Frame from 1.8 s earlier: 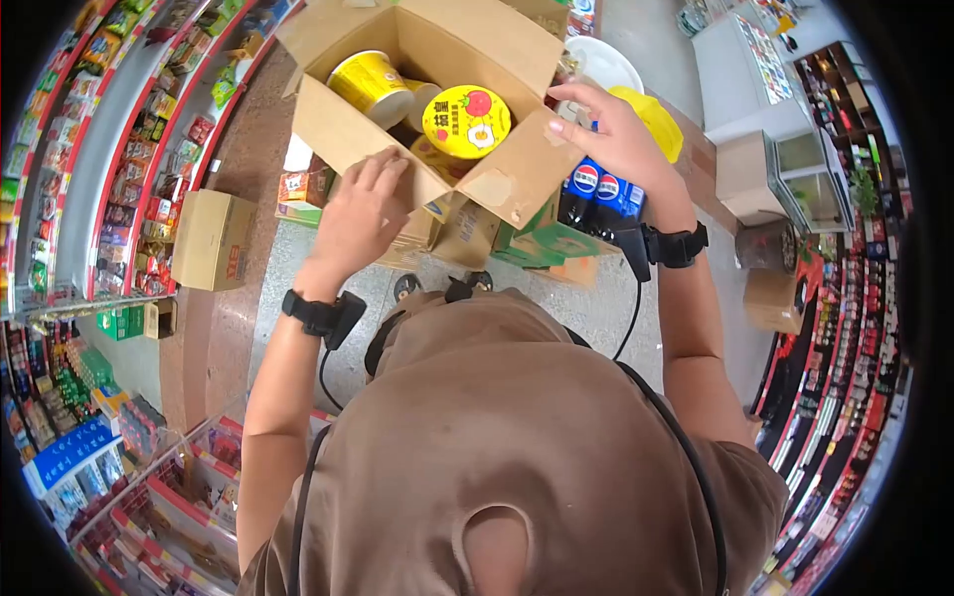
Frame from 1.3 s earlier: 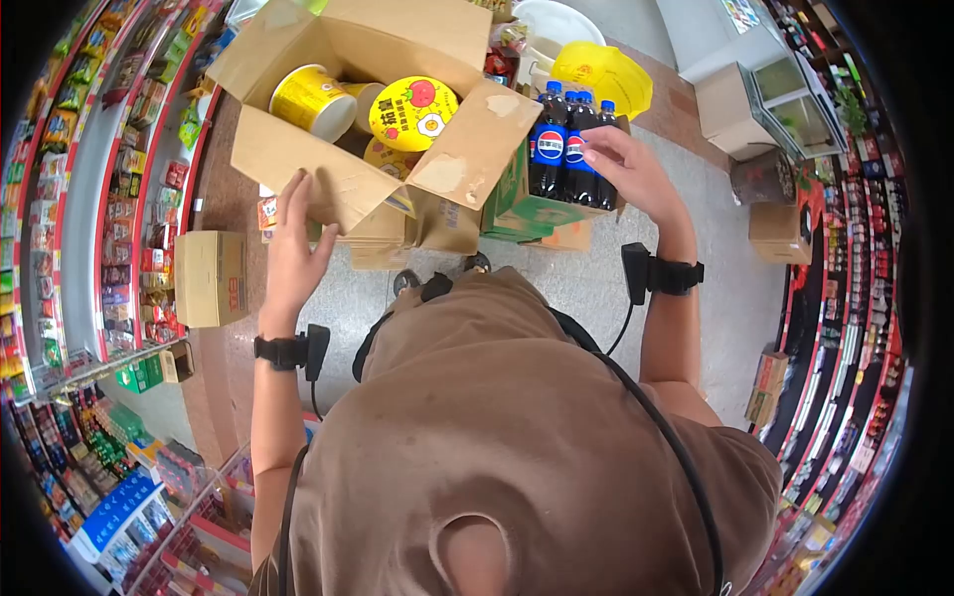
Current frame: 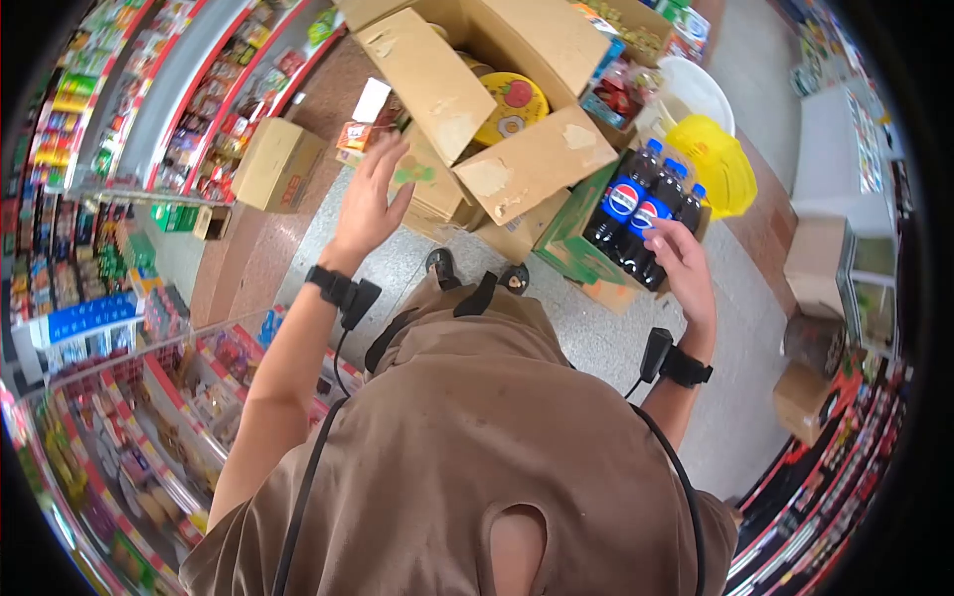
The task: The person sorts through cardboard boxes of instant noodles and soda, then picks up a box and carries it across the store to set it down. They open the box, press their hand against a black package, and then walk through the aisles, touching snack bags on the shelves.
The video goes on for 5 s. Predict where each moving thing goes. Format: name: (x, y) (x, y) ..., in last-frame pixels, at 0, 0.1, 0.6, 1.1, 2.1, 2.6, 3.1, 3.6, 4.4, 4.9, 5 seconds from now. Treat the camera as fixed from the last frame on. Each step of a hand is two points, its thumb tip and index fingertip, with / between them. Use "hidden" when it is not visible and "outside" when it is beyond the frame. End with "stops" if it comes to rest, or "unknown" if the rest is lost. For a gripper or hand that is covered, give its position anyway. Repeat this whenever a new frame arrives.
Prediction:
yellow instant noodle cup with tomato lid: (510, 107) (510, 107) (510, 107) hidden hidden hidden (309, 51) (236, 118) (219, 136) (264, 131) (269, 135)
open cardboard box of noodle cups: (484, 97) (484, 97) (484, 97) (484, 97) (476, 78) (483, 83) (304, 68) (232, 139) (219, 148) (255, 148) (260, 152)
left hand: (411, 185)/(406, 147) (390, 236)/(384, 210) (325, 305)/(324, 293) (281, 336)/(282, 329) (273, 252)/(275, 246) (266, 204)/(270, 201) (223, 123)/(250, 124) (216, 153)/(231, 150) (216, 163)/(228, 169) (244, 170)/(229, 170) (249, 172)/(236, 173)
right hand: (659, 241)/(655, 227) (650, 230)/(646, 215) (582, 231)/(580, 220) (499, 209)/(485, 215) (506, 124)/(518, 143) (514, 137)/(521, 133) (309, 67)/(321, 58) (254, 122)/(264, 107) (234, 142)/(246, 123) (298, 139)/(306, 139) (313, 136)/(320, 137)

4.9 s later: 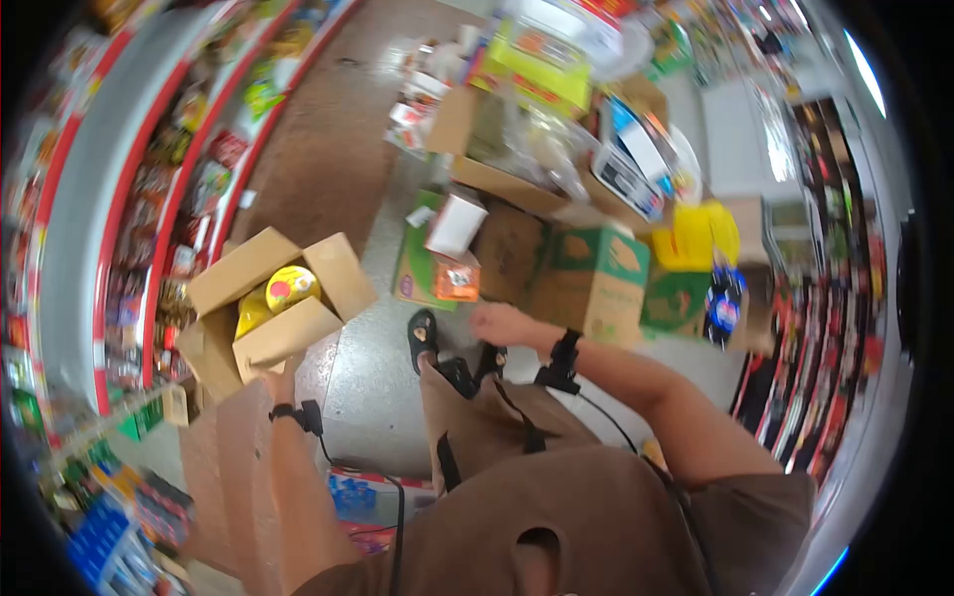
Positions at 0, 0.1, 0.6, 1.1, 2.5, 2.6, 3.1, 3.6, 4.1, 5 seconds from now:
open cardboard box of noodle cups: (273, 313) (281, 315) (284, 316) (255, 301) (283, 291) stops
green and brown bottled tea carton: (596, 283) (596, 283) (596, 283) (596, 283) (596, 283) (596, 283) (596, 295) (601, 296) (618, 311) (639, 305)
left hand: (288, 360)/(254, 362) (298, 360)/(262, 361) (287, 344)/(282, 350) (282, 309)/(249, 307) (517, 287)/(506, 278) (568, 284)/(555, 277) (624, 242)/(610, 227) (631, 249)/(620, 243) (651, 271)/(646, 261) (652, 275)/(647, 262)
right hand: (475, 332)/(475, 326) (508, 327)/(506, 322) (598, 358)/(593, 356) (598, 363)/(594, 362) (635, 359)/(620, 364) (635, 350)/(615, 356) (606, 338)/(583, 334) (605, 343)/(588, 329) (608, 360)/(602, 349) (640, 351)/(633, 336)

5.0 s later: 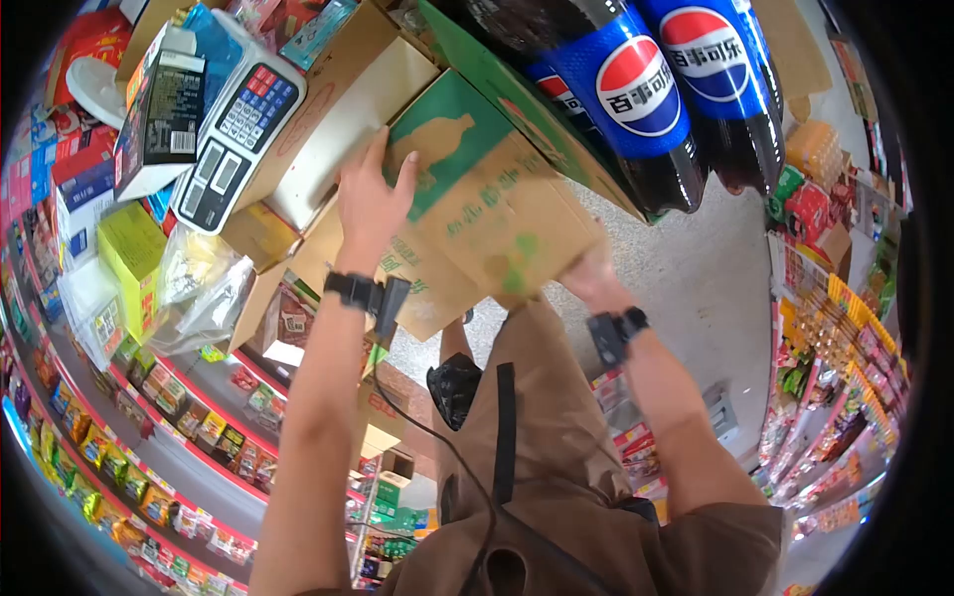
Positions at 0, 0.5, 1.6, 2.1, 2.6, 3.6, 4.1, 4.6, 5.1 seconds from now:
yellow instant noodle cup with tomato lid: hidden hidden hidden (320, 456) (323, 455) (335, 538) (343, 385) (309, 354) (309, 354)
open cardboard box of noodle cups: (308, 475) (308, 475) (308, 475) (304, 469) (310, 467) (301, 526) (361, 353) (324, 313) (324, 313)
green and brown bottled tea carton: (484, 186) (457, 175) (459, 174) (459, 174) (459, 174) (459, 174) hidden hidden hidden
left hand: (408, 158)/(381, 145) (419, 295)/(406, 273) (390, 431)/(393, 425) (342, 471)/(358, 485) (343, 465)/(357, 465) (316, 576)/(315, 570) (249, 430)/(243, 411) (295, 434)/(243, 413) (348, 423)/(317, 414)
right hand: (594, 217)/(554, 209) (533, 228)/(506, 236) (487, 294)/(488, 292) (508, 351)/(516, 344) (444, 385)/(458, 376) (484, 358)/(491, 347) (520, 410)/(496, 396) (555, 339)/(520, 312) (500, 312)/(486, 317)

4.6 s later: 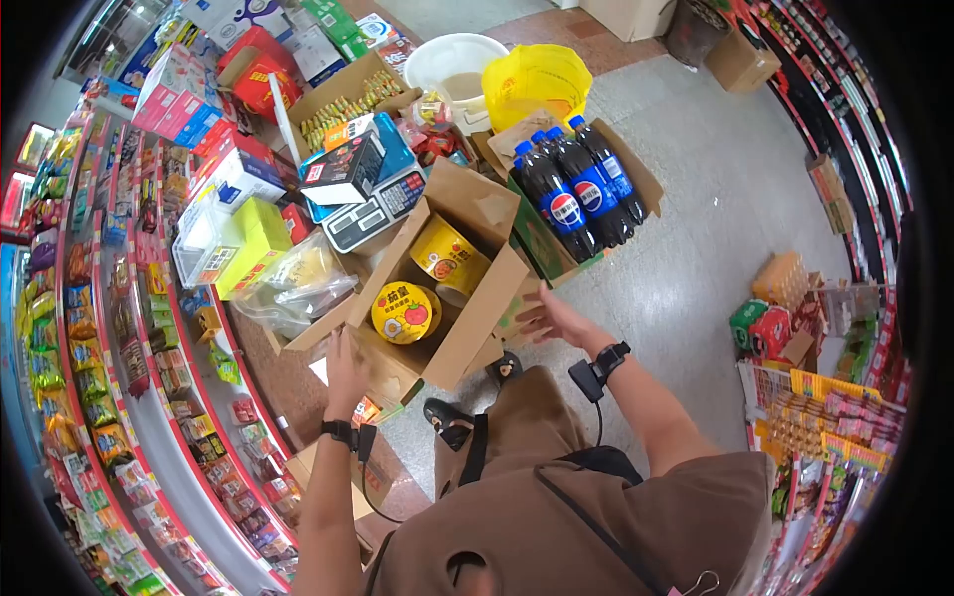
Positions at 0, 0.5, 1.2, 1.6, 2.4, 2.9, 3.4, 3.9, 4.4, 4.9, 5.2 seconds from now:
plain cardboard box of snack packets: (350, 469) (350, 469) (350, 469) (350, 469) (350, 469) (350, 469) (350, 469) (340, 470) (339, 471) (336, 471) (336, 492)
left hand: (367, 362)/(344, 330) (393, 386)/(371, 378) (357, 469)/(353, 458) (440, 575)/(445, 573) (413, 578)/(415, 574) (412, 578)/(418, 572) (367, 566)/(373, 563) (351, 518)/(361, 523) (348, 521)/(356, 515) (355, 510)/(365, 507) (355, 523)/(363, 520)
right hand: (539, 289)/(525, 304) (518, 285)/(511, 289) (536, 343)/(540, 350) (400, 430)/(405, 436) (286, 473)/(289, 474) (266, 473)/(271, 475) (282, 460)/(286, 457) (298, 459)/(299, 449) (295, 458)/(300, 455) (288, 461)/(294, 458) (274, 484)/(277, 483)

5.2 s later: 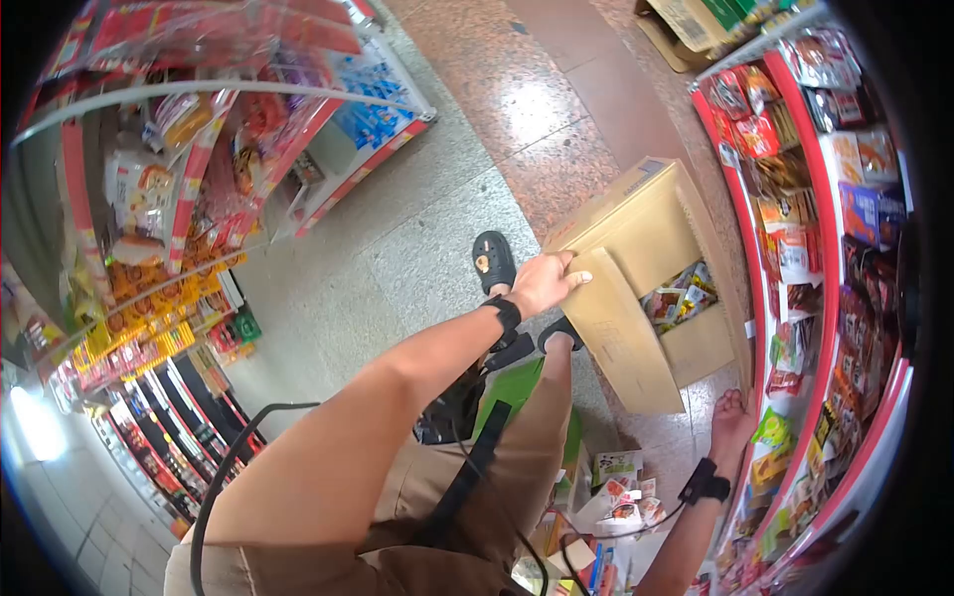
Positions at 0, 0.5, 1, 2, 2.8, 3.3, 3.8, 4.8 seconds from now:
plain cardboard box of snack packets: (653, 286) (475, 391) (318, 424) (223, 429) (221, 417) (212, 425) (228, 437) (263, 485)
left hand: (587, 277)/(571, 270) (249, 463)/(261, 436) (257, 573)/(268, 547) (232, 517)/(245, 512) (214, 486)/(218, 483) (211, 485)/(214, 481) (220, 488)/(225, 486) (263, 523)/(266, 522)
right hand: (752, 388)/(744, 388) outside (227, 480)/(304, 537) (139, 418)/(145, 422) (160, 401)/(164, 404) (159, 422)/(161, 422) (179, 434)/(182, 434) (222, 491)/(224, 492)

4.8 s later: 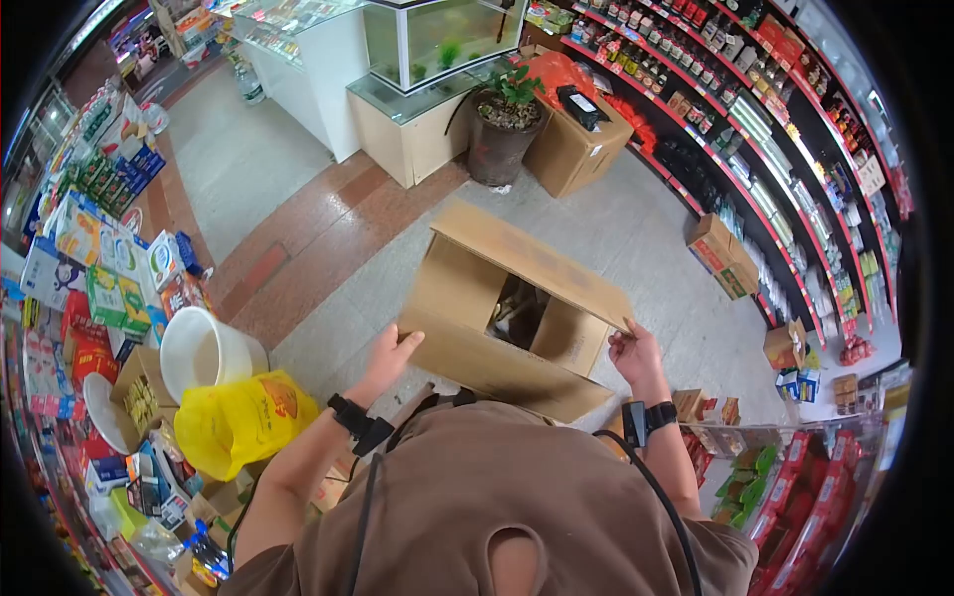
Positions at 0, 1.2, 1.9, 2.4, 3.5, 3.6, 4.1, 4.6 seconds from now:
plain cardboard box of snack packets: (514, 313) (469, 214) (460, 215) stops
left hand: (419, 334)/(412, 339) (426, 160)/(420, 163) (345, 226)/(342, 232) (323, 249)/(324, 255) (553, 117)/(550, 122) (571, 106)/(568, 109) (585, 110)/(588, 99) (584, 112)/(584, 101)
right hand: (632, 319)/(624, 322) (531, 152)/(526, 154) (522, 208)/(520, 215) (537, 212)/(536, 219) (658, 270)/(653, 271) (659, 267)/(653, 269) (659, 200)/(656, 202) (642, 205)/(638, 207)

